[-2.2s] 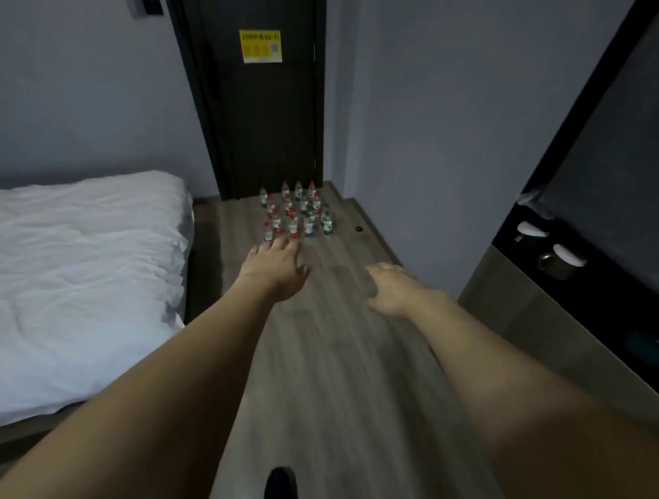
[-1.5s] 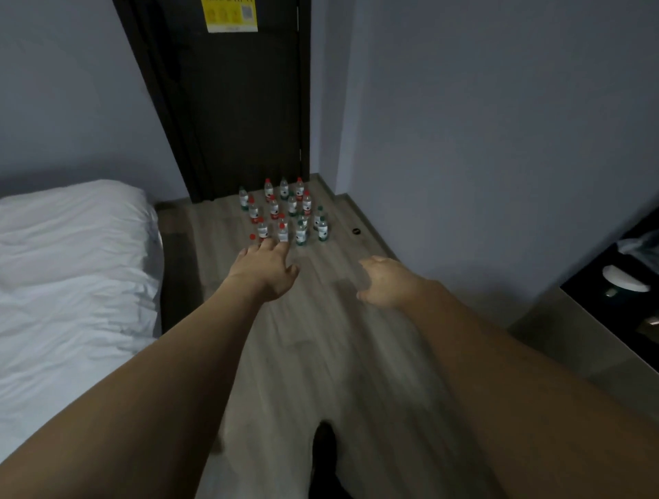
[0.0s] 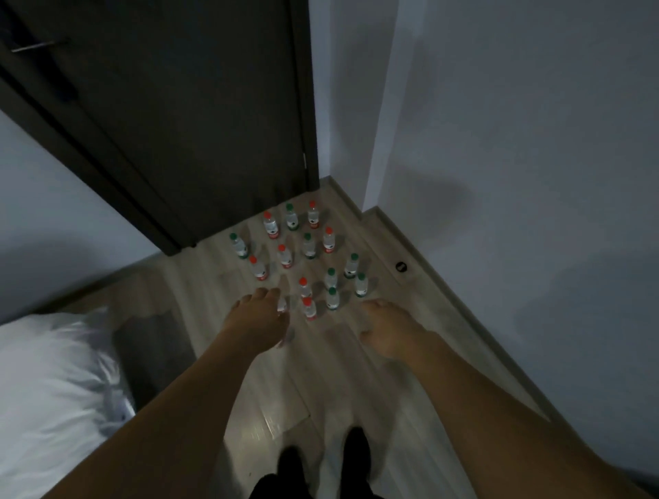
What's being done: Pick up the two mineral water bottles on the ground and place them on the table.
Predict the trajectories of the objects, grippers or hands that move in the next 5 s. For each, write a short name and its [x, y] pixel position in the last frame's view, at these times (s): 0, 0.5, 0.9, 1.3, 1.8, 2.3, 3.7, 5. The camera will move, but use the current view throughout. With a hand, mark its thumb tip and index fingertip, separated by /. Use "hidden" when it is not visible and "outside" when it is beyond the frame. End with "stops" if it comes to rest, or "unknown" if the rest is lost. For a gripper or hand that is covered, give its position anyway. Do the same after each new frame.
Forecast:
red-capped water bottle: hidden hidden hidden [275, 318] [265, 251] [210, 95] [633, 259] hidden
red-capped water bottle: [309, 308] [309, 308] [309, 308] [304, 304] [309, 264] [332, 200] [646, 369] hidden
left hand: [287, 311]/[277, 288] [279, 298]/[274, 290] [278, 328]/[271, 319] [277, 321]/[272, 316] [274, 253]/[265, 254] [259, 134]/[250, 147] outside/[626, 231] unknown
right hand: [360, 332]/[361, 307] [304, 286]/[305, 271] [305, 306]/[307, 298] [304, 301]/[306, 299] [305, 255]/[314, 249] [332, 166]/[343, 165] outside unknown

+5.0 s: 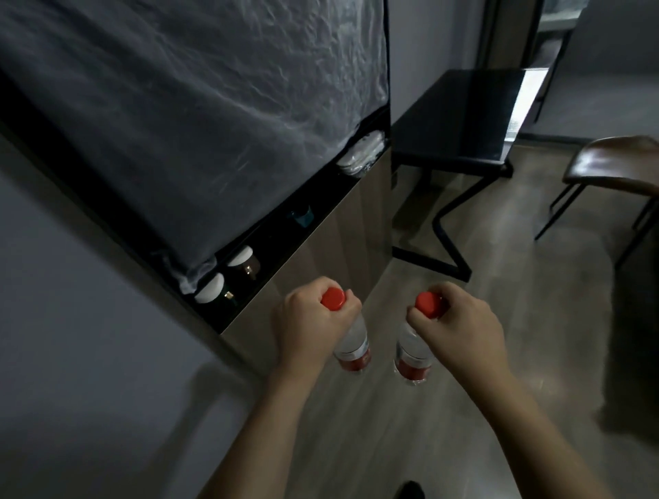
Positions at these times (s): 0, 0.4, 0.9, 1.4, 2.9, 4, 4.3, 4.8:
red-capped water bottle: [349, 335] [408, 223] [488, 144] [517, 101] [556, 30] [458, 56] [424, 68] [403, 81]
red-capped water bottle: [416, 344] [474, 233] [549, 144] [561, 100] [580, 28] [458, 68] [427, 79] [405, 89]
left hand: [350, 291]/[338, 300] [413, 187]/[401, 195] [497, 106]/[486, 116] [526, 70]/[520, 77] [559, 12]/[555, 16] [438, 67]/[436, 71] [409, 79]/[405, 84] [391, 92]/[387, 95]
right hand: [410, 308]/[423, 304] [472, 205]/[483, 206] [543, 118]/[553, 121] [560, 79]/[566, 81] [577, 19]/[583, 18] [452, 64]/[454, 63] [423, 75]/[424, 76] [400, 85]/[399, 84]

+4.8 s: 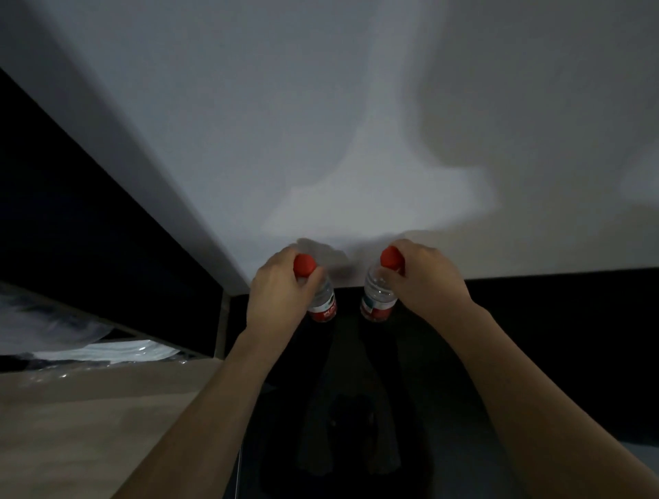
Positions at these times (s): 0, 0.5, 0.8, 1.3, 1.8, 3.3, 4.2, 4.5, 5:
red-capped water bottle: [319, 293] [319, 290] [319, 292] [333, 319] [331, 334] hidden hidden hidden hidden
red-capped water bottle: [381, 288] [377, 281] [382, 293] [406, 306] [410, 319] hidden hidden hidden hidden
left hand: [320, 268]/[303, 265] [328, 269]/[309, 256] [328, 267]/[312, 260] [339, 292]/[325, 292] [336, 301]/[310, 282] unknown
right hand: [378, 267]/[389, 259] [376, 264]/[384, 251] [378, 272]/[391, 264] [402, 285]/[413, 275] [410, 296]/[424, 262] unknown

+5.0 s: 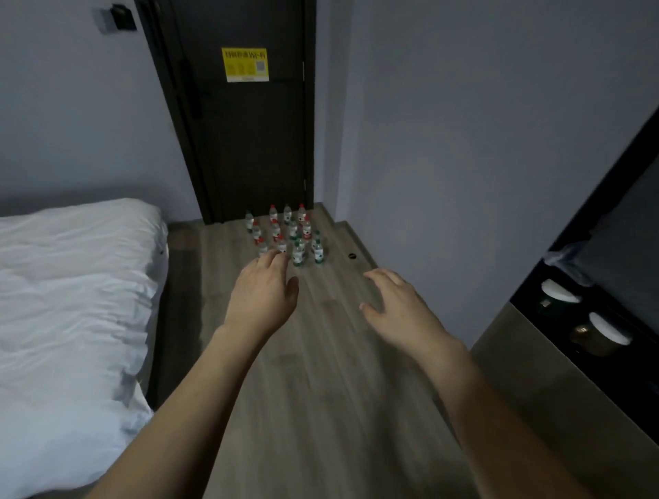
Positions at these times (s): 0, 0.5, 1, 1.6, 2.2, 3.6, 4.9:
green-capped water bottle: [299, 255] [299, 255] [299, 255] [299, 255] [299, 255] [298, 140] [335, 134]
green-capped water bottle: [318, 252] [318, 252] [318, 252] [318, 252] [318, 252] [316, 151] [346, 155]
left hand: [297, 276]/[287, 251] [285, 212]/[282, 201] [278, 165]/[276, 160] [279, 143]/[280, 142] [295, 188]/[295, 186] [300, 129]/[297, 128] [341, 117]/[341, 118]
right hand: [362, 301]/[366, 270] [325, 229]/[331, 213] [311, 176]/[315, 168] [306, 153]/[311, 150] [313, 195]/[316, 194] [315, 136]/[320, 137] [348, 130]/[352, 134]

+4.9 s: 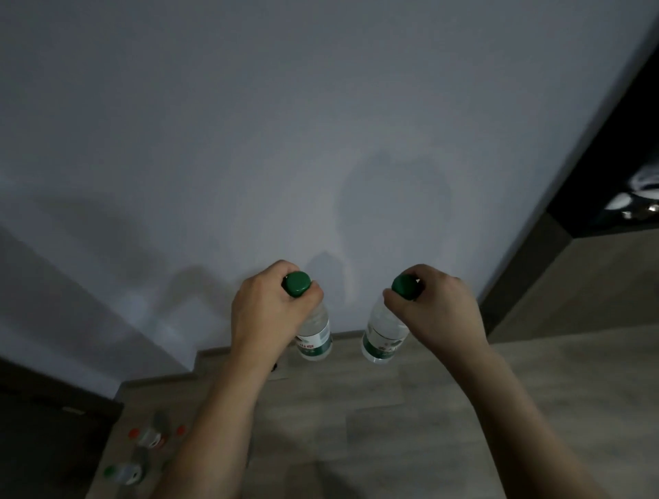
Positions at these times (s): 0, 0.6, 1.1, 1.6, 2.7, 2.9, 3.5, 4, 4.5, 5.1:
green-capped water bottle: [310, 322] [628, 328] outside outside outside outside outside outside outside outside
green-capped water bottle: [387, 324] outside outside outside outside outside outside outside outside outside
left hand: [315, 286]/[303, 288] outside/[656, 283] outside outside outside outside outside outside outside outside
right hand: [390, 291]/[399, 285] outside outside outside outside outside outside outside outside outside

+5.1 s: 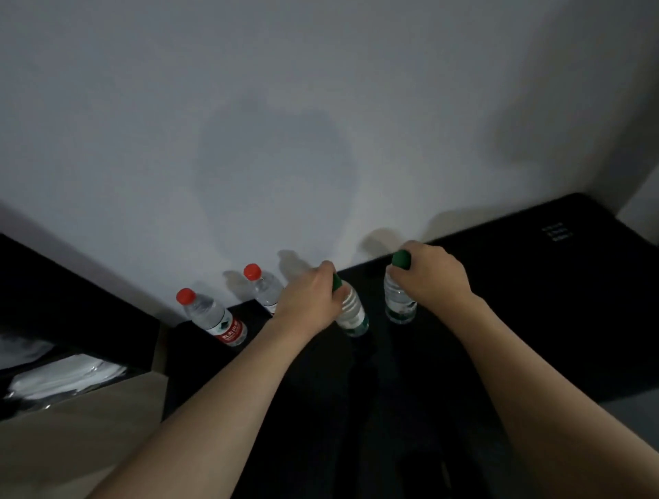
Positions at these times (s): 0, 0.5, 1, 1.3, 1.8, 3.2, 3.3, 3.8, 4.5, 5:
green-capped water bottle: [349, 307] [342, 287] [340, 283] [340, 283] [340, 283] hidden hidden hidden hidden hidden
green-capped water bottle: [399, 291] [384, 274] [384, 270] [384, 270] [384, 270] hidden hidden hidden hidden hidden
left hand: [345, 283]/[332, 282] [337, 259]/[326, 258] [338, 267]/[317, 243] [305, 329]/[290, 310] [93, 470]/[75, 448] outside outside unknown
right hand: [390, 265]/[404, 265] [370, 250]/[381, 244] [369, 259]/[386, 231] [337, 309]/[345, 272] [144, 435]/[140, 383] outside outside unknown

